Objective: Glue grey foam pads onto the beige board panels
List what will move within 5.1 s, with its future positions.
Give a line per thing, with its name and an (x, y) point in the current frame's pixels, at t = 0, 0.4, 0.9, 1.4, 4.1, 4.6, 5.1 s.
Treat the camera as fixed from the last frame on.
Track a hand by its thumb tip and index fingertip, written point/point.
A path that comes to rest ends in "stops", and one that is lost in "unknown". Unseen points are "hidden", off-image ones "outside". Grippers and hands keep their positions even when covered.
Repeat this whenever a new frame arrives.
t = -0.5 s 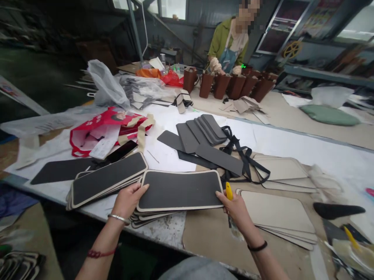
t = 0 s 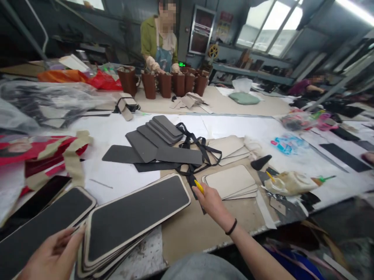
yellow glue brush: (200, 189) (241, 179) (283, 184) (314, 183) (291, 186) (292, 189) (307, 189)
right hand: (195, 187)/(198, 192) (245, 169)/(237, 176) (292, 174)/(285, 181) (308, 180)/(304, 181) (293, 185)/(289, 186) (292, 186)/(290, 187) (303, 186)/(302, 186)

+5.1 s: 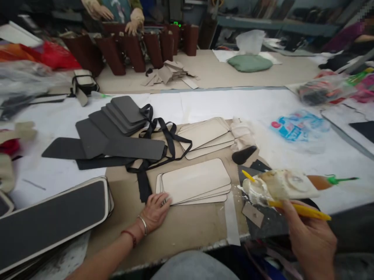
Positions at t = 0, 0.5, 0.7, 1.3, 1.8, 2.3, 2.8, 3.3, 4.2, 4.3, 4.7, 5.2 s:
yellow glue brush: (289, 206) (184, 174) (190, 172) (228, 163) (218, 186) (191, 191) (210, 188) (234, 186) (219, 174) (206, 181) (182, 176) (225, 165)
right hand: (282, 202)/(284, 199) (182, 169)/(186, 170) (189, 166)/(193, 168) (228, 160)/(230, 161) (214, 185)/(213, 184) (186, 191)/(185, 190) (205, 187)/(206, 187) (230, 186)/(230, 185) (215, 175)/(212, 174) (206, 178)/(204, 177) (183, 171)/(183, 173) (224, 163)/(224, 164)

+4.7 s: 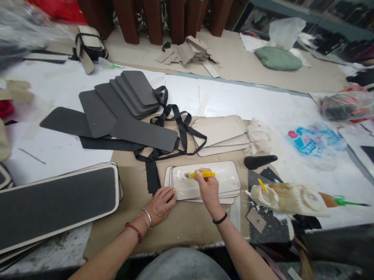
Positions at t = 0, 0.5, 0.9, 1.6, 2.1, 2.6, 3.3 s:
yellow glue brush: (198, 175) (243, 170) (243, 180) (206, 185) (242, 195) (242, 201) (203, 191)
right hand: (200, 170)/(199, 171) (243, 169)/(241, 169) (240, 178)/(237, 177) (204, 183)/(203, 183) (240, 192)/(239, 192) (242, 200)/(239, 195) (204, 188)/(201, 188)

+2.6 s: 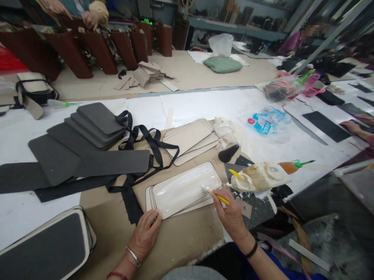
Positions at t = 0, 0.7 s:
yellow glue brush: (217, 196) (180, 201)
right hand: (216, 195)/(213, 192) (179, 198)/(178, 198)

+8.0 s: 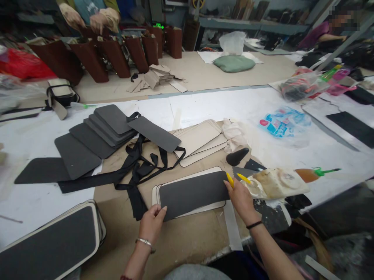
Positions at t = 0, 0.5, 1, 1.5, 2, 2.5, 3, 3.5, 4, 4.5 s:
yellow glue brush: (232, 184) (226, 175) (225, 176) (225, 175) (227, 176) (225, 180) (224, 184) stops
grey foam pad: (193, 194) (195, 191) (195, 191) (193, 192) (195, 190) (188, 195) (185, 198) stops
beige board panel: (192, 187) (192, 187) (192, 187) (192, 187) (194, 190) (187, 196) stops
left hand: (167, 206)/(160, 217) (167, 205)/(165, 213) (166, 205)/(164, 213) (167, 204)/(164, 213) (166, 205)/(163, 210) (154, 202)/(151, 208) stops
right hand: (227, 183)/(230, 184) (223, 176)/(227, 179) (222, 176)/(225, 179) (221, 177)/(225, 179) (221, 176)/(227, 178) (216, 182)/(221, 185) (216, 188)/(221, 192) (216, 188)/(221, 192) (216, 188)/(221, 193) (218, 193)/(221, 192)

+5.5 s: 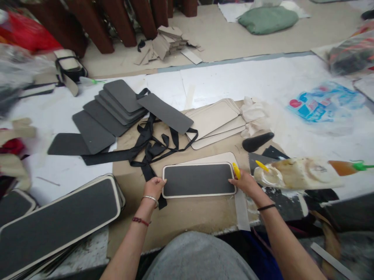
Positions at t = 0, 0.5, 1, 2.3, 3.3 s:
yellow glue brush: (237, 173) (242, 174) (186, 176) (166, 175) (309, 184)
grey foam pad: (199, 180) (200, 180) (108, 202) (13, 251) hidden
beige board panel: (199, 180) (200, 180) (109, 202) (13, 252) hidden
left hand: (167, 179)/(162, 184) (167, 179)/(161, 183) (16, 234)/(19, 242) (19, 267)/(28, 263) (174, 198)/(182, 193)
right hand: (230, 180)/(233, 177) (231, 179)/(237, 180) (167, 178)/(177, 169) (162, 162)/(165, 168) (303, 178)/(298, 177)

